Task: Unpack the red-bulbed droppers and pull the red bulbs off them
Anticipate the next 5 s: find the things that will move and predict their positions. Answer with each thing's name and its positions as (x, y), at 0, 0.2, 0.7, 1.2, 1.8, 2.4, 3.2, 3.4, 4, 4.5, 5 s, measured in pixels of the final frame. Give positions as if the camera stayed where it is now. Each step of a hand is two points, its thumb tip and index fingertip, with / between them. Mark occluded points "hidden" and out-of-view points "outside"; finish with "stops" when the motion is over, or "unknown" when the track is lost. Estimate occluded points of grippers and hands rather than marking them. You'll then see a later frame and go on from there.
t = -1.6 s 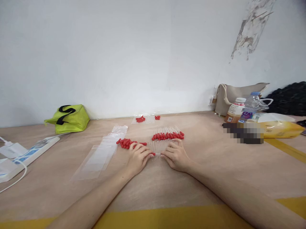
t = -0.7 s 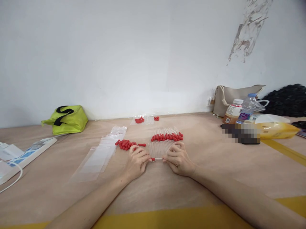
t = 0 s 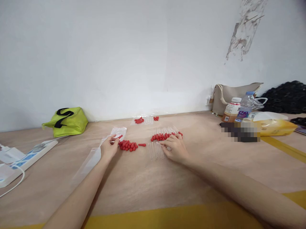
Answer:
clear dropper tube: (162, 144) (153, 145) (151, 150) hidden hidden hidden hidden hidden hidden hidden hidden
red rubber bulb: hidden hidden hidden (152, 140) (151, 136) (148, 153) (153, 161) (151, 161) (109, 136) (114, 144) (115, 144)
clear dropper tube: hidden hidden hidden hidden (154, 131) (159, 149) (162, 160) (162, 159) (166, 145) (156, 150) (155, 150)
left hand: (117, 139)/(116, 135) (119, 139)/(117, 136) (116, 139)/(117, 139) (136, 142)/(136, 141) (150, 137)/(149, 139) (144, 154)/(146, 154) (154, 160)/(152, 162) (147, 160)/(148, 162) (110, 139)/(106, 133) (115, 143)/(114, 143) (111, 142)/(113, 140)
right hand: (163, 145)/(160, 146) (153, 145)/(152, 145) (147, 159)/(151, 151) (166, 149)/(166, 149) (173, 146)/(172, 148) (164, 159)/(161, 146) (163, 159)/(162, 160) (168, 157)/(168, 159) (167, 145)/(163, 144) (155, 150)/(157, 153) (151, 153)/(155, 148)

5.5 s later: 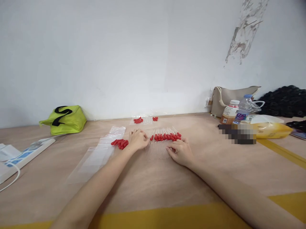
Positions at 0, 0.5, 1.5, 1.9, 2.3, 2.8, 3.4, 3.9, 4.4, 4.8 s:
red rubber bulb: (152, 138) (147, 134) (151, 156) (151, 160) (151, 161) (133, 143) (115, 137) (120, 139) hidden hidden
clear dropper tube: (154, 132) (151, 128) (159, 157) (159, 160) (159, 160) (166, 146) (153, 148) (151, 149) hidden hidden
left hand: (150, 139)/(147, 140) (148, 135)/(146, 138) (151, 158)/(152, 157) (150, 158)/(150, 161) (149, 159)/(151, 161) (130, 145)/(134, 142) (115, 140)/(113, 138) (120, 141)/(120, 140) (134, 139)/(133, 141) (157, 139)/(154, 138)
right hand: (169, 148)/(169, 151) (169, 148)/(167, 148) (160, 158)/(158, 157) (161, 160)/(161, 160) (161, 160)/(161, 161) (170, 147)/(167, 146) (152, 147)/(154, 150) (144, 157)/(151, 153) (167, 148)/(169, 151) (171, 148)/(173, 153)

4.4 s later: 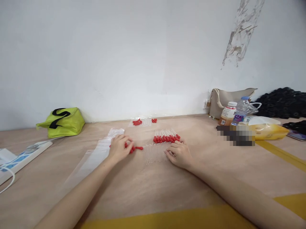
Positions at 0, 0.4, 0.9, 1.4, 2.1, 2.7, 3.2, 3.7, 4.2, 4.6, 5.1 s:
red rubber bulb: (155, 140) (155, 138) (145, 149) (150, 157) (150, 165) (120, 143) (115, 140) (115, 140) (111, 144) hidden hidden
clear dropper tube: hidden (157, 133) (158, 145) (160, 157) (158, 165) (168, 146) (161, 148) (159, 151) hidden hidden hidden
left hand: (133, 141)/(132, 143) (157, 141)/(153, 140) (141, 150)/(144, 149) (146, 159)/(149, 155) (150, 165)/(149, 167) (121, 144)/(124, 140) (115, 142)/(113, 139) (115, 141)/(113, 140) (112, 140)/(112, 142) (113, 139)/(113, 139) (157, 137)/(152, 140)
right hand: (167, 150)/(168, 153) (170, 150)/(173, 155) (167, 153)/(165, 143) (161, 158)/(159, 157) (161, 165)/(160, 165) (170, 146)/(167, 146) (162, 149)/(162, 152) (156, 156)/(160, 152) (157, 156)/(161, 152) (159, 154)/(162, 149) (173, 146)/(173, 149)

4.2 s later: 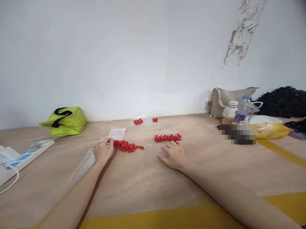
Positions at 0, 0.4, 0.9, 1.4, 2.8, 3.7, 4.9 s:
red rubber bulb: hidden (156, 139) (157, 137) (152, 137) (140, 156) (120, 143) hidden
clear dropper tube: hidden hidden (159, 132) (158, 132) (173, 151) (170, 149) hidden
red rubber bulb: hidden hidden hidden hidden hidden (156, 138) (151, 132)
left hand: (113, 139)/(113, 141) (115, 138)/(115, 138) (159, 136)/(153, 139) (154, 136)/(152, 140) (141, 157)/(144, 157) (122, 142)/(121, 142) (151, 132)/(149, 134)
right hand: (159, 155)/(162, 151) (160, 152)/(163, 148) (174, 145)/(174, 148) (175, 144)/(173, 140) (172, 151)/(171, 155) (172, 148)/(171, 146) (179, 143)/(177, 145)

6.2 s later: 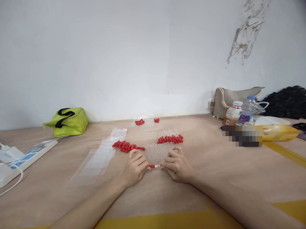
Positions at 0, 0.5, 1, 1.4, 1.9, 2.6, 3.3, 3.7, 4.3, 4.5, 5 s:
red rubber bulb: (152, 166) (132, 147) (117, 141) (117, 142) hidden hidden hidden hidden hidden hidden hidden
clear dropper tube: (160, 166) (170, 148) (167, 148) (165, 151) hidden hidden hidden hidden hidden hidden hidden
red rubber bulb: hidden hidden hidden (159, 141) (159, 140) (151, 143) (150, 161) (152, 162) (151, 164) (142, 156) (114, 137)
clear dropper tube: hidden hidden hidden hidden hidden (159, 136) (161, 161) (161, 162) (160, 163) (170, 147) (169, 148)
left hand: (151, 165)/(148, 168) (128, 149)/(131, 146) (118, 140)/(116, 140) (119, 140)/(117, 140) (159, 141)/(157, 142) (149, 145)/(149, 145) (145, 162)/(148, 160) (150, 166)/(155, 158) (148, 162)/(148, 164) (140, 155)/(143, 154) (115, 139)/(109, 133)
right hand: (162, 165)/(161, 167) (172, 150)/(168, 148) (169, 148)/(166, 148) (162, 157)/(163, 151) (177, 145)/(179, 151) (176, 146)/(175, 144) (164, 164)/(161, 159) (163, 163)/(163, 163) (167, 161)/(167, 164) (175, 148)/(172, 149) (170, 147)/(168, 147)

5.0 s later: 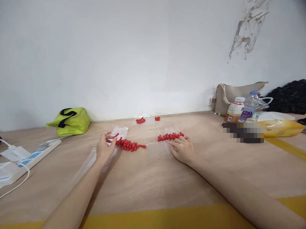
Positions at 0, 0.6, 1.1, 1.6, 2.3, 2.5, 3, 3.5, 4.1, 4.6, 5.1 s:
red rubber bulb: hidden hidden (160, 138) (161, 137) (149, 145) (153, 152) (154, 156) (153, 158) (144, 150) (121, 136) (125, 143)
clear dropper tube: hidden hidden hidden hidden (157, 137) (164, 153) (162, 156) (162, 158) (173, 144) (173, 145) (171, 148)
left hand: (116, 137)/(111, 132) (121, 139)/(121, 139) (142, 139)/(141, 140) (164, 136)/(159, 137) (148, 146)/(147, 146) (149, 154)/(149, 153) (153, 157)/(155, 154) (150, 157)/(153, 160) (141, 152)/(145, 149) (120, 138)/(116, 134) (130, 142)/(130, 142)
right hand: (172, 145)/(169, 144) (166, 152)/(168, 146) (178, 143)/(178, 144) (179, 141)/(182, 148) (175, 142)/(176, 137) (167, 152)/(164, 142) (164, 156)/(162, 156) (166, 157)/(165, 158) (176, 144)/(174, 145) (176, 144)/(172, 141) (171, 146)/(170, 144)

